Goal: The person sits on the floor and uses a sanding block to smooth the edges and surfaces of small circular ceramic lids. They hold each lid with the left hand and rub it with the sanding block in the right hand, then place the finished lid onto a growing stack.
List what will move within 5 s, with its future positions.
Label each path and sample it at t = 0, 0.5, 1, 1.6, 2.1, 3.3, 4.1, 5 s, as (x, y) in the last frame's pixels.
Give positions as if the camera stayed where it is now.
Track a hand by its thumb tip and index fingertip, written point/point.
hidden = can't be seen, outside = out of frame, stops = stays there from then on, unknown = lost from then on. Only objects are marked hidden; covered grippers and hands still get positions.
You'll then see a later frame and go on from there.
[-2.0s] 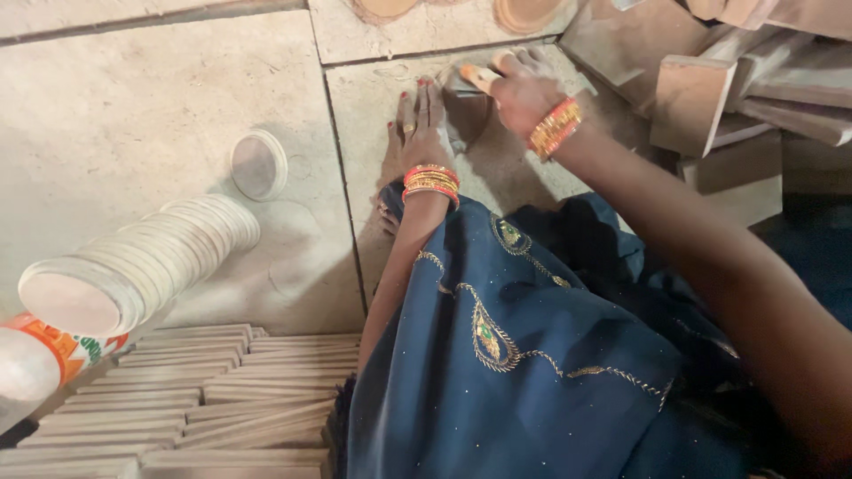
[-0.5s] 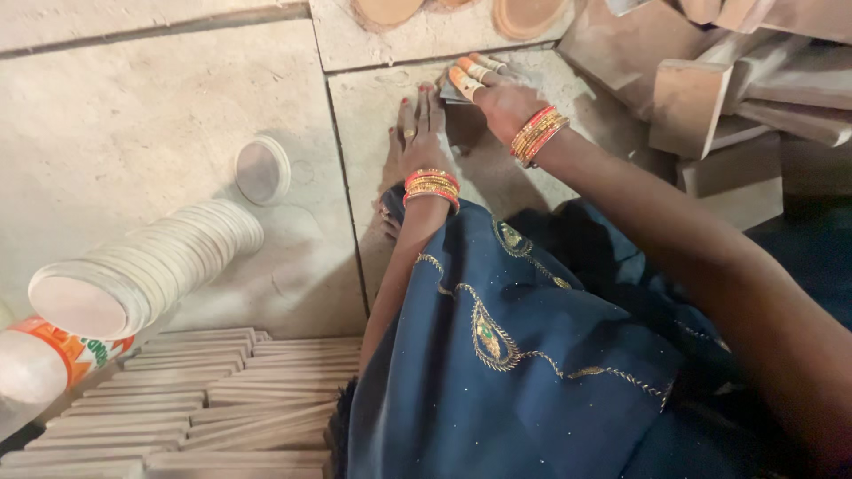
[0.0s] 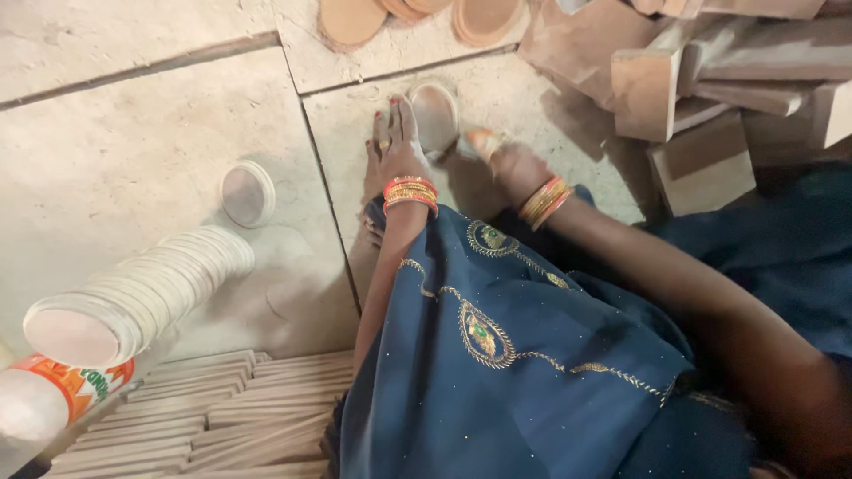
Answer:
folded gray sandpaper pad: (471, 144) (460, 76) (461, 71) (472, 84) (417, 68) (465, 85) (473, 87) (484, 142)
left hand: (438, 155)/(401, 98) (451, 159)/(407, 96) (450, 160)/(408, 97) (453, 157)/(407, 93) (441, 216)/(441, 181) (438, 145)/(403, 88) (439, 154)/(407, 104) (456, 159)/(414, 92)
right hand: (489, 167)/(488, 151) (467, 100)/(478, 60) (485, 76)/(490, 58) (510, 84)/(490, 69) (447, 75)/(442, 58) (491, 105)/(493, 93) (492, 105)/(495, 96) (489, 155)/(504, 158)

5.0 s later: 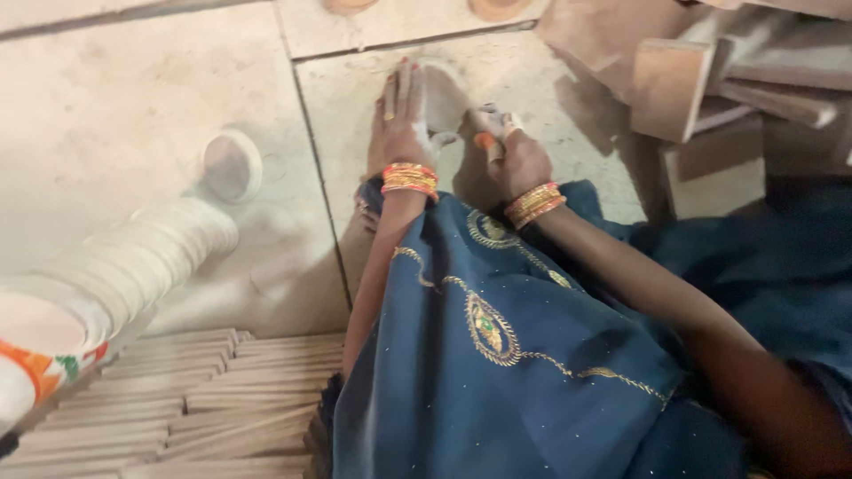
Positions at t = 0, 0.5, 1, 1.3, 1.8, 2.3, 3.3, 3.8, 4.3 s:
folded gray sandpaper pad: (487, 124) (483, 89) (490, 126) (489, 101) (456, 65) (499, 100) (459, 113) (447, 84) (450, 89)
left hand: (457, 141)/(417, 65) (450, 132)/(412, 66) (456, 135)/(409, 64) (456, 135)/(411, 65) (437, 134)/(410, 69) (456, 132)/(409, 60) (442, 135)/(406, 71) (431, 128)/(407, 67) (430, 119)/(407, 57)
right hand: (491, 138)/(507, 143) (488, 106)/(503, 108) (484, 141)/(505, 137) (489, 126)/(514, 104) (480, 89)/(477, 80) (485, 119)/(518, 98) (472, 148)/(473, 135) (467, 123)/(468, 114) (462, 124)/(462, 104)

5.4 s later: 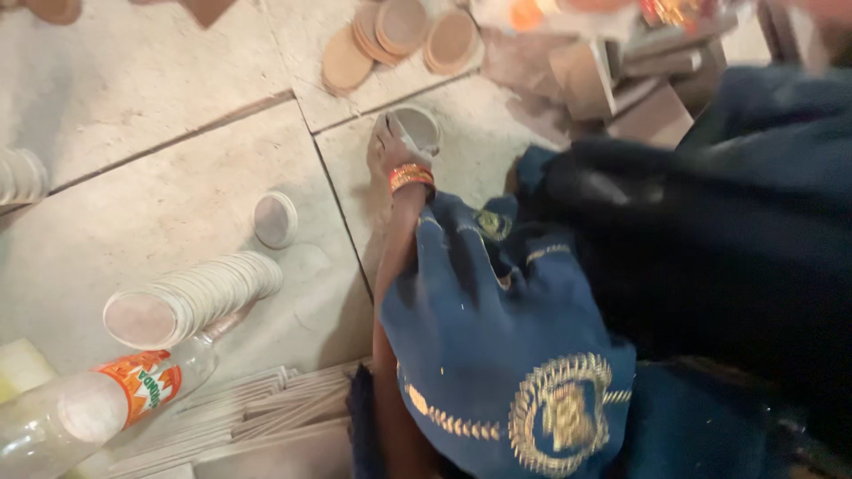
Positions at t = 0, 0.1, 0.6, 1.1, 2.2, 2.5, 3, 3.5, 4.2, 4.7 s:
round ceramic lid: (414, 129) (404, 122) (402, 137) (401, 143) (411, 140) (411, 141) (411, 139) (402, 147) stops
folded gray sandpaper pad: (516, 13) (510, 17) (440, 118) (416, 112) (444, 124) (453, 139) (413, 106) (416, 113) (430, 125) (438, 135)
left hand: (429, 153)/(384, 98) (424, 147)/(376, 94) (426, 161)/(376, 111) (431, 166)/(385, 122) (436, 168)/(384, 114) (436, 170)/(383, 117) (434, 169)/(384, 114) (426, 170)/(376, 129) stops
right hand: (530, 48)/(559, 12) (535, 45)/(556, 9) (435, 137)/(453, 123) (424, 124)/(433, 114) (444, 140)/(456, 135) (458, 156)/(461, 148) (425, 123)/(440, 115) (426, 127)/(430, 110) (435, 137)/(450, 125) (444, 152)/(454, 148)

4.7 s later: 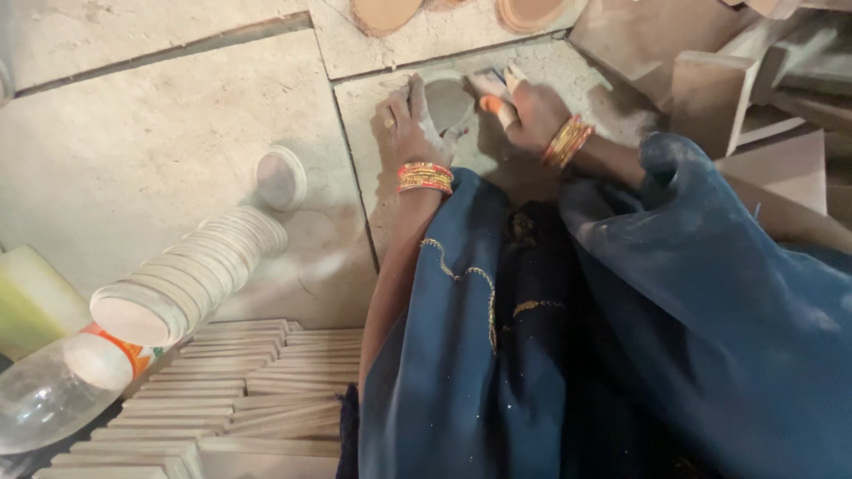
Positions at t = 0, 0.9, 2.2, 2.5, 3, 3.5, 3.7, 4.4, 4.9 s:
folded gray sandpaper pad: (489, 84) (478, 65) (467, 42) (440, 41) (490, 76) (492, 88) (483, 63) (476, 33) (506, 73)
left hand: (462, 132)/(414, 73) (464, 134)/(414, 85) (457, 142)/(413, 83) (460, 143)/(417, 74) (463, 144)/(420, 68) (463, 138)/(414, 67) (464, 139)/(417, 64) (460, 133)/(421, 63) (458, 134)/(449, 67)
right hand: (492, 109)/(504, 103) (480, 91)/(503, 85) (477, 61)/(490, 38) (472, 62)/(486, 43) (489, 100)/(506, 80) (490, 114)/(506, 112) (493, 91)/(506, 78) (476, 55)/(496, 43) (495, 94)/(522, 54)

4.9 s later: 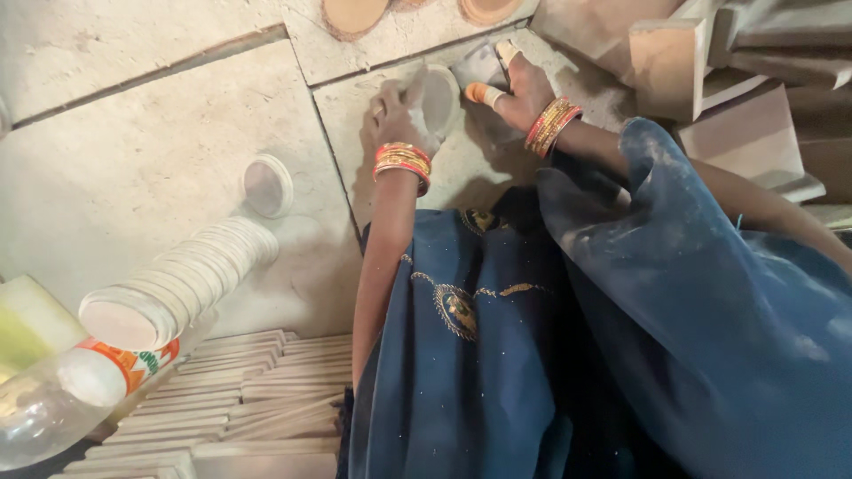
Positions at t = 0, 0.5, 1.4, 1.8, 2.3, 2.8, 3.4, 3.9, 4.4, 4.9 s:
folded gray sandpaper pad: (479, 69) (475, 74) (480, 95) (457, 51) (467, 72) (468, 64) (478, 74) (444, 62) (482, 86) (482, 85)
left hand: (439, 133)/(424, 68) (446, 144)/(398, 84) (443, 149)/(401, 90) (440, 144)/(407, 88) (448, 151)/(406, 91) (454, 148)/(415, 94) (451, 148)/(410, 91) (452, 150)/(412, 94) (439, 142)/(405, 85) (450, 148)/(404, 91)
right hand: (470, 90)/(493, 51) (467, 95)/(498, 61) (481, 116)/(496, 97) (466, 71)/(482, 61) (488, 80)/(490, 60) (507, 62)/(501, 50) (513, 86)/(513, 65) (473, 70)/(466, 58) (503, 102)/(512, 89) (493, 101)/(493, 72)

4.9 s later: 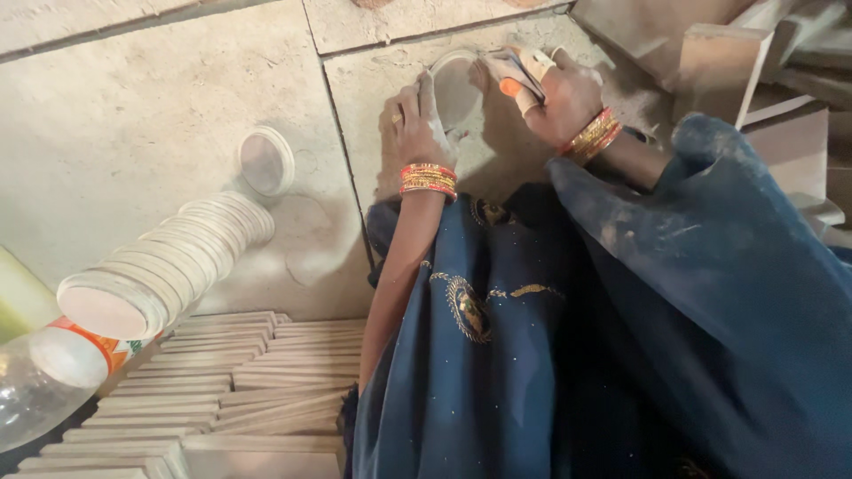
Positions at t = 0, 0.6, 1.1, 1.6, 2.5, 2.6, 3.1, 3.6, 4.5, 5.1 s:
round ceramic lid: (455, 88) (440, 75) (435, 80) (428, 69) (422, 55) (433, 55) (434, 75) (433, 97) (443, 76) (444, 61)
folded gray sandpaper pad: (507, 71) (510, 52) (442, 70) (434, 75) (427, 49) (441, 31) (477, 30) (454, 85) (456, 45) (489, 34)
left hand: (462, 133)/(421, 68) (466, 77)/(429, 78) (470, 91)/(462, 87) (468, 82)/(467, 70) (465, 53)/(426, 29) (473, 49)/(431, 21) (459, 87)/(430, 79) (459, 92)/(440, 69) (457, 89)/(437, 52) (469, 91)/(448, 77)
right hand: (517, 89)/(520, 58) (506, 74)/(509, 41) (482, 119)/(451, 71) (479, 113)/(456, 76) (466, 77)/(441, 39) (483, 74)/(463, 45) (503, 56)/(483, 25) (457, 123)/(435, 87) (484, 80)/(465, 50) (480, 41)/(498, 34)

